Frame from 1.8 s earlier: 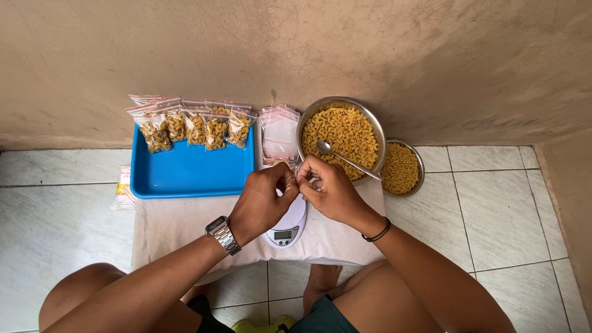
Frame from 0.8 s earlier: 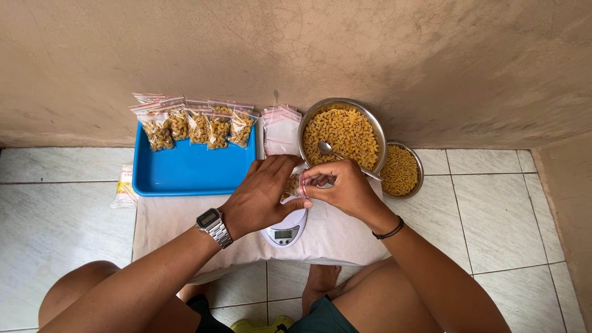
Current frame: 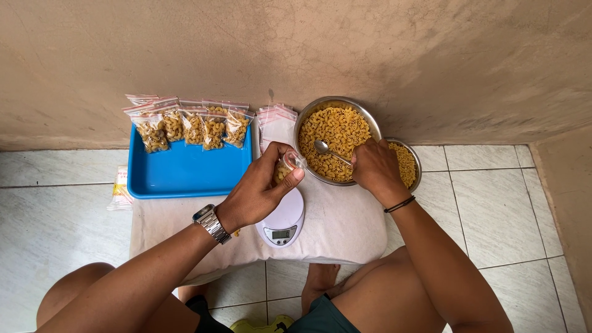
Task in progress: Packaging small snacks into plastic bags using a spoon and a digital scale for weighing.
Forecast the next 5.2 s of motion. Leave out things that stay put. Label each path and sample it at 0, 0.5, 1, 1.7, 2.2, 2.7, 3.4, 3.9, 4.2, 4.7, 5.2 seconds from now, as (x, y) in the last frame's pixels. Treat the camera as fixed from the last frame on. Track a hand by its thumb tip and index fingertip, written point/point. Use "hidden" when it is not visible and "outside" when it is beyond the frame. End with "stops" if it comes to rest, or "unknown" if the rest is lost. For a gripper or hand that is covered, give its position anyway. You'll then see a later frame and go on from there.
metal spoon: (340, 157) (340, 132) (323, 160) (324, 166) (329, 162) (363, 128) (321, 169) (326, 166) (327, 165) (325, 169) (334, 161)
left hand: (299, 170)/(294, 159) (298, 176)/(283, 162) (296, 182)/(284, 162) (299, 187)/(288, 164) (298, 183)/(286, 162) (295, 182)/(282, 160) (300, 188)/(289, 166) stops
right hand: (358, 169)/(356, 165) (364, 135)/(363, 135) (338, 157)/(336, 157) (340, 164)/(339, 163) (347, 161)/(344, 160) (387, 130)/(386, 131) (338, 166)/(338, 166) (348, 163)/(348, 164) (349, 161)/(348, 163) (344, 167)/(343, 167) (358, 157)/(354, 157)

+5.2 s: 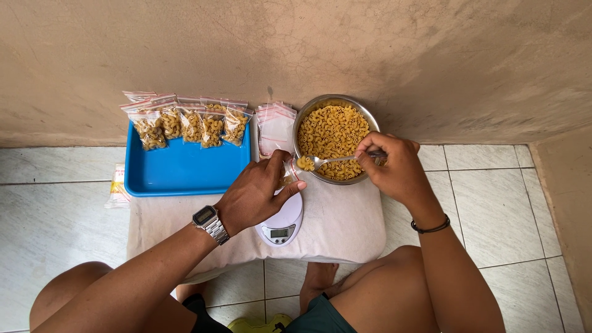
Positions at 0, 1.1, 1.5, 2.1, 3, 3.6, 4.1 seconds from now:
small clear zip bag of snacks: (289, 175) (287, 179) (296, 186) (294, 194) (295, 190) (275, 193) (278, 196)
left hand: (300, 185)/(288, 163) (286, 167)/(287, 174) (296, 176)/(297, 181) (298, 172)/(297, 169) (284, 201)/(294, 167) (262, 218)/(256, 201) (260, 220)/(253, 205)
right hand: (360, 156)/(356, 156) (322, 177)/(317, 169) (305, 182)/(308, 188) (308, 174)/(309, 181) (292, 204)/(296, 188) (279, 200)/(276, 186) (290, 189)/(283, 183)

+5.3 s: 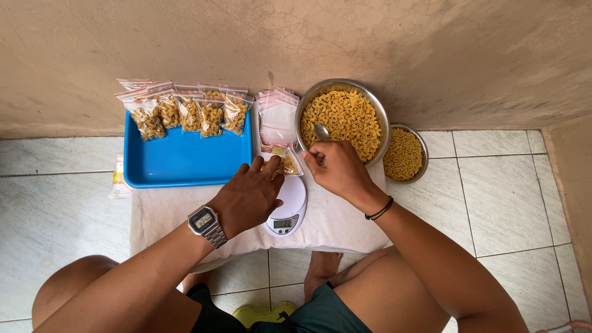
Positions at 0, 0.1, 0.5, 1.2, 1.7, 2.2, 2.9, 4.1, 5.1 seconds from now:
small clear zip bag of snacks: (287, 165) (289, 164) (290, 168) (297, 179) (301, 180) (296, 178) stops
metal spoon: (326, 137) (326, 137) (326, 137) (326, 137) (326, 137) (326, 137) (338, 141) (349, 148) (345, 148)
left hand: (279, 201)/(275, 182) (280, 199)/(280, 180) (284, 195)/(286, 181) (293, 173)/(293, 184) (289, 183)/(284, 193) (310, 190)/(308, 161) (311, 186)/(301, 160) (304, 185)/(294, 158) (307, 189)/(297, 161)
right hand: (307, 157)/(309, 163) (305, 163)/(302, 164) (306, 165)/(301, 167) (303, 180)/(304, 183) (311, 176)/(321, 181) (315, 169)/(315, 173) (357, 154)/(354, 156) (366, 133)/(361, 137) (361, 127)/(358, 132)

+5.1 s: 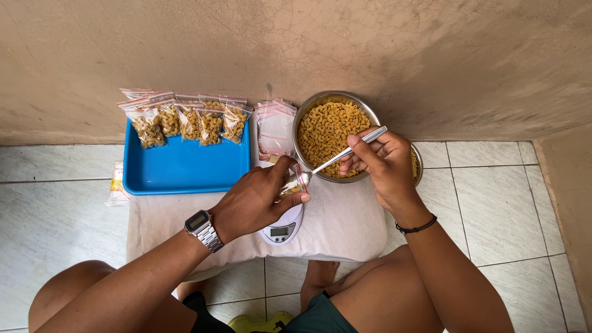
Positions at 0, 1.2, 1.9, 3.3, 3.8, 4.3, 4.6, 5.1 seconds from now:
metal spoon: (340, 155) (340, 156) (331, 162) stops
left hand: (304, 196)/(295, 170) (281, 159)/(288, 168) (284, 166)/(288, 178) (291, 178)/(293, 177) (276, 188)/(279, 156) (279, 194)/(292, 159) (283, 196)/(286, 165) (276, 197)/(289, 172)
right hand: (356, 137)/(353, 142) (344, 168)/(336, 160) (343, 185)/(340, 181) (306, 174)/(310, 184) (307, 170)/(304, 158) (290, 201)/(297, 189) (298, 192)/(306, 194) (290, 207)/(292, 190)

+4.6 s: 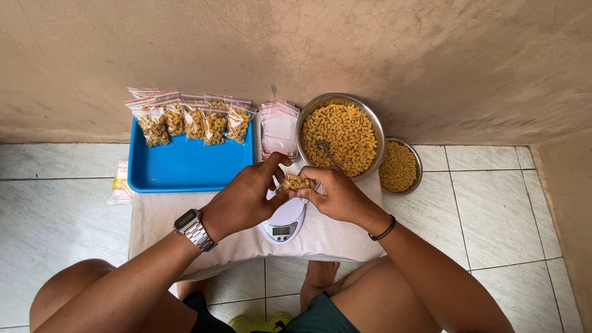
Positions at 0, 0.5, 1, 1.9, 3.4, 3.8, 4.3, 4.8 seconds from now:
small clear zip bag of snacks: (296, 183) (294, 193) (288, 197) (277, 198) stops
left hand: (285, 196)/(288, 165) (278, 196)/(291, 172) (260, 217)/(271, 173) (262, 223)/(256, 207) (258, 221)/(250, 208) stops
right hand: (299, 192)/(307, 194) (291, 207)/(293, 190) (297, 202)/(293, 193) (290, 191)/(276, 178) (280, 207)/(275, 199) (283, 201)/(284, 201) (285, 200)/(289, 200) (285, 202)/(285, 198)

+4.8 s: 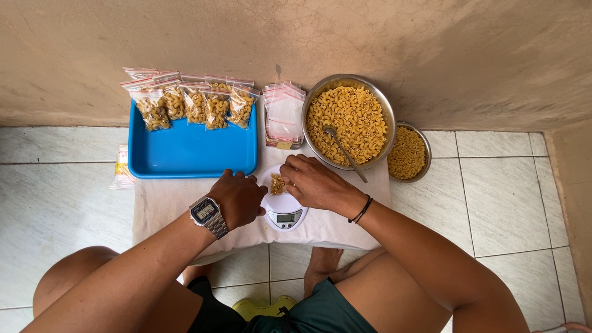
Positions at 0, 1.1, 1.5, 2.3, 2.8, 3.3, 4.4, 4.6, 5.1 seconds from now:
small clear zip bag of snacks: (278, 184) (279, 188) (291, 178) (276, 159) (215, 115) (192, 99) (189, 88) (190, 86) (188, 97)
left hand: (264, 211)/(256, 197) (270, 204)/(262, 182) (275, 193)/(264, 189) (258, 200)/(246, 190) (258, 201)/(238, 194) (238, 148)/(229, 158) (245, 152)/(234, 160) (243, 152)/(232, 161) (242, 158)/(234, 162)
right hand: (291, 189)/(290, 184) (297, 193)/(292, 188) (285, 190)/(284, 169) (280, 163)/(284, 166) (219, 118)/(224, 119) (200, 99)/(207, 90) (178, 130)/(173, 114) (178, 128)/(169, 110) (216, 122)/(212, 116)

